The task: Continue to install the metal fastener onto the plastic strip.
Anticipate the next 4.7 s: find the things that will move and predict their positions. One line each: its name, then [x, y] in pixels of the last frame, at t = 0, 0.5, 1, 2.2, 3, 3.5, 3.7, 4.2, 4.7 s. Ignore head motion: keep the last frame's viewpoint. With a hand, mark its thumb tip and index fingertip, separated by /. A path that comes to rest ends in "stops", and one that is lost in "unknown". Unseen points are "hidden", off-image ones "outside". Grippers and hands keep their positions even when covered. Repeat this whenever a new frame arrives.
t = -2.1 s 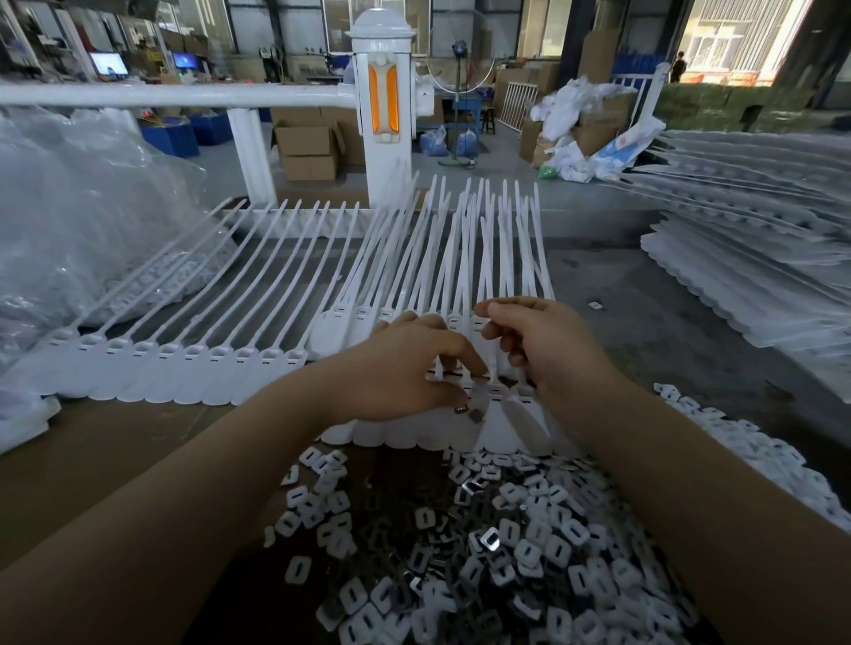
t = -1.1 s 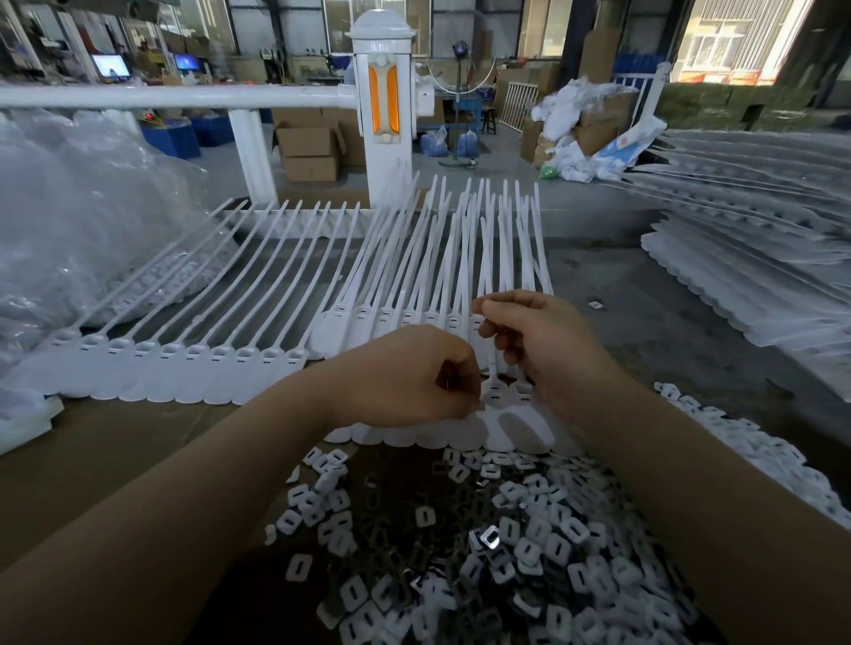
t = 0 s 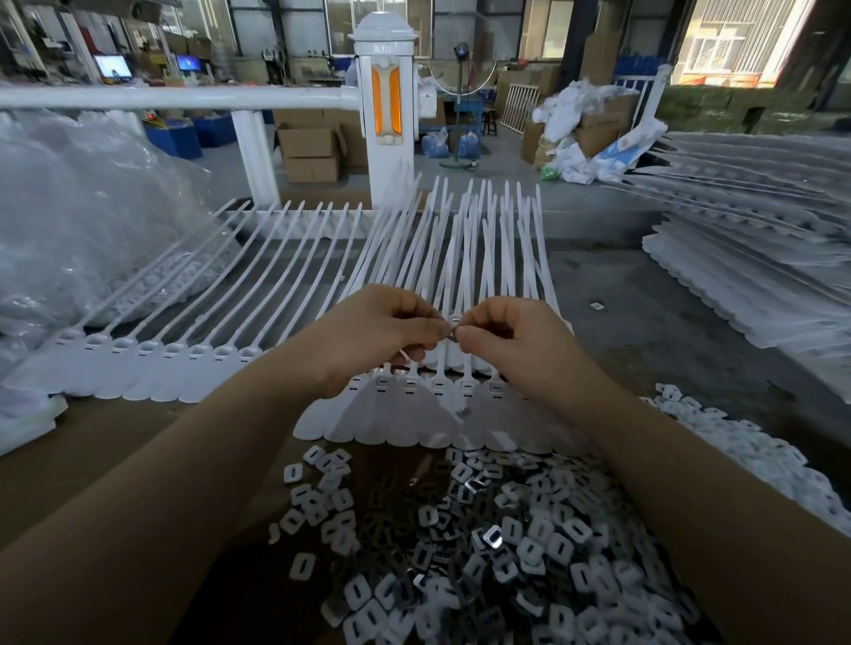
white plastic seal tie strip: [439, 386] [439, 386] [439, 386] [456, 383] stops
small metal fastener: [452, 326] [457, 330] [462, 330] [512, 385] [513, 391] [512, 389] hidden hidden hidden
left hand: [446, 327]/[444, 335] [451, 329]/[450, 343] [455, 333]/[453, 348] [451, 376]/[450, 364] [449, 377]/[450, 366] [448, 377]/[449, 366] [448, 378]/[448, 365] [462, 396]/[463, 381] [517, 493]/[529, 474]
right hand: [454, 328]/[452, 334] [459, 328]/[455, 336] [461, 328]/[456, 340] [506, 377]/[518, 385] [512, 375]/[516, 378] [505, 380]/[506, 375] [456, 398]/[452, 390] [480, 336]/[477, 338] [493, 333]/[491, 337]

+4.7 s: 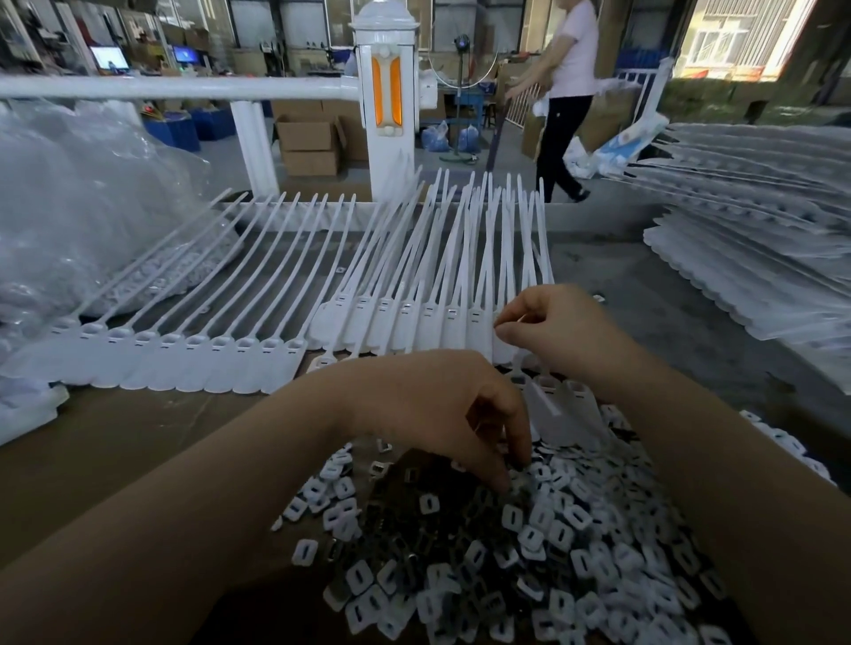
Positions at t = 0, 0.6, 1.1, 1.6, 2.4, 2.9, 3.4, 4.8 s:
small metal fastener: [455, 398] [455, 398] [455, 398] [455, 398] [455, 398] [455, 398] hidden [485, 326]
left hand: [520, 480]/[531, 461] [469, 340]/[467, 336] [475, 338]/[474, 334] [485, 394]/[479, 370] [483, 394]/[470, 372] [476, 357]/[466, 365] [497, 371]/[533, 369] [478, 347]/[483, 329]
right hand: [496, 323]/[493, 327] [478, 318]/[476, 326] [475, 330]/[472, 342] [505, 346]/[529, 360] [518, 377]/[551, 381] [525, 362]/[550, 367] [511, 321]/[522, 342] [495, 314]/[499, 327]

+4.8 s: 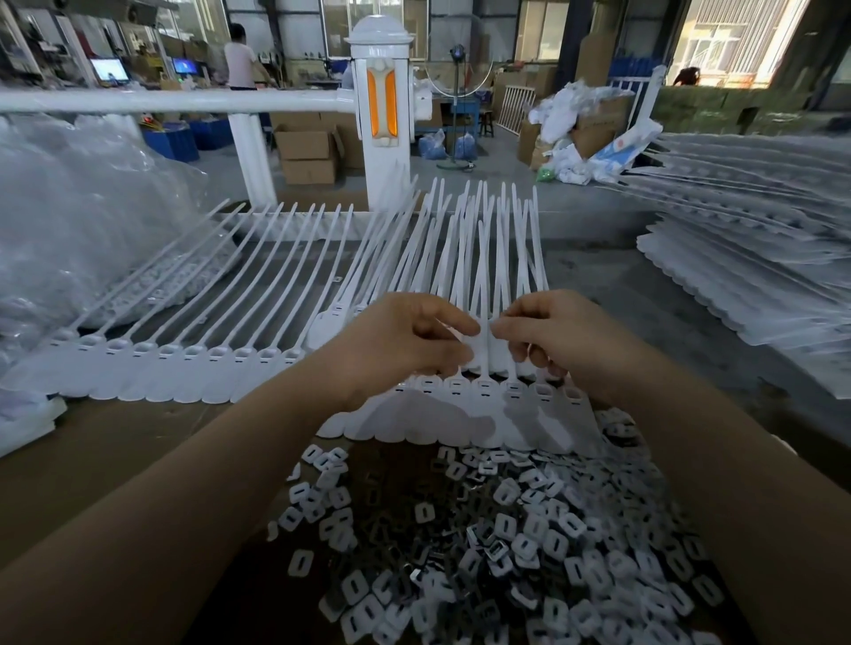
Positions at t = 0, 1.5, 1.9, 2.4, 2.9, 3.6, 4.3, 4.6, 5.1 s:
small metal fastener: [473, 338] [536, 373] hidden hidden hidden hidden [547, 395] hidden hidden
left hand: [471, 356]/[476, 338] [534, 366]/[529, 380] [535, 372]/[528, 369] [545, 382]/[534, 371] [543, 382]/[531, 372] [541, 381]/[540, 383] [525, 386]/[547, 387] [527, 395]/[550, 385] [524, 399]/[553, 390]
right hand: [488, 323]/[492, 336] [532, 300]/[523, 309] stops

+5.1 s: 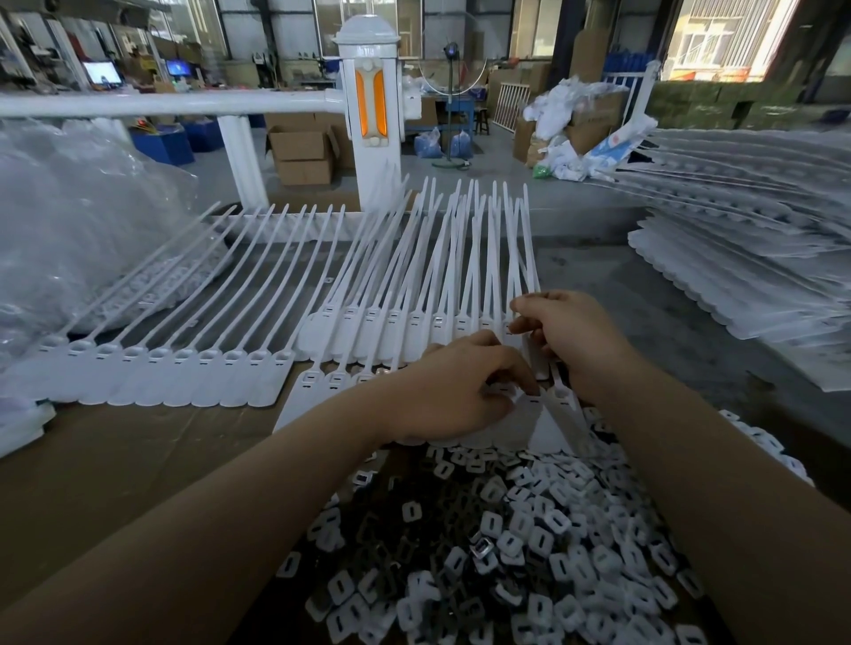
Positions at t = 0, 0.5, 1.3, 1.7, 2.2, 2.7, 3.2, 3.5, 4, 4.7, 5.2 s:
white plastic seal tie strip: [449, 387] [449, 388] [448, 388] [449, 387] [450, 386] [448, 386] [450, 384] [449, 384] [449, 387] [420, 391] [420, 391]
small metal fastener: hidden hidden hidden hidden hidden hidden hidden [446, 497] [452, 467] [445, 347] [447, 334]
white plastic slotted cap: [411, 511] [411, 511] [411, 511] [411, 511] [406, 510] [390, 493] stops
left hand: [512, 398]/[540, 388] [508, 403]/[541, 389] [511, 403]/[541, 377] [513, 409]/[541, 358] [427, 513]/[437, 476] [436, 500]/[432, 461] [458, 512]/[464, 470] [458, 493]/[458, 472] [456, 465]/[455, 455] [442, 358]/[440, 345] [449, 336]/[456, 355]
right hand: [516, 299]/[509, 309] [517, 301]/[509, 311] [518, 299]/[509, 309] [517, 302]/[507, 311] [518, 302]/[509, 310] [517, 302]/[508, 310] [518, 302]/[509, 310] [516, 300]/[509, 310] [518, 301]/[509, 310] [448, 348]/[450, 345] [450, 336]/[449, 332]

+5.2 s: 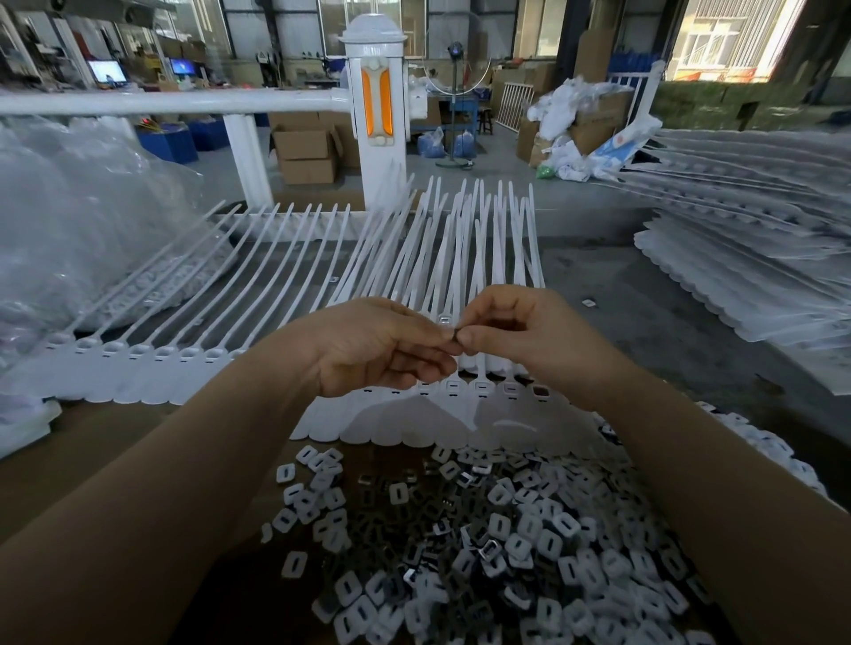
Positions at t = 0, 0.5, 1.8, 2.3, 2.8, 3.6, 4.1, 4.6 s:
small metal fastener: [455, 334] [460, 336] [540, 377] [539, 379] [540, 379] hidden hidden hidden
white plastic slotted cap: [399, 493] [399, 493] [399, 493] [399, 493] [399, 493] [399, 493] [403, 498] [444, 387]
left hand: [458, 336]/[464, 355] [455, 340]/[451, 344] [466, 364]/[469, 356] stops
right hand: [458, 336]/[457, 332] [461, 325]/[458, 331] [535, 372]/[551, 373] [536, 382]/[549, 377] [533, 379]/[542, 370] [410, 452]/[402, 446] [397, 485]/[371, 483] [440, 390]/[440, 384]

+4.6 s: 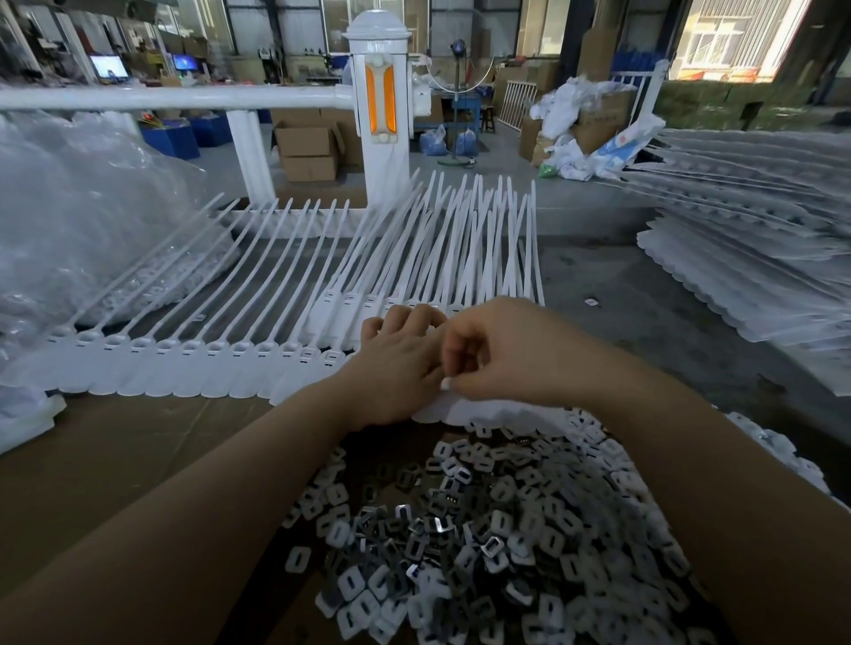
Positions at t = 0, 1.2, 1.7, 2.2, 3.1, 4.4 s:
white plastic slotted cap: [447, 384] [512, 346] [516, 373] [515, 375] hidden [517, 376]
left hand: [457, 368]/[461, 342] [456, 352]/[460, 315] stops
right hand: [443, 387]/[443, 381] [503, 340]/[504, 351] [508, 364]/[512, 369] [506, 368]/[513, 374] [444, 422]/[437, 413] [547, 375]/[545, 374]

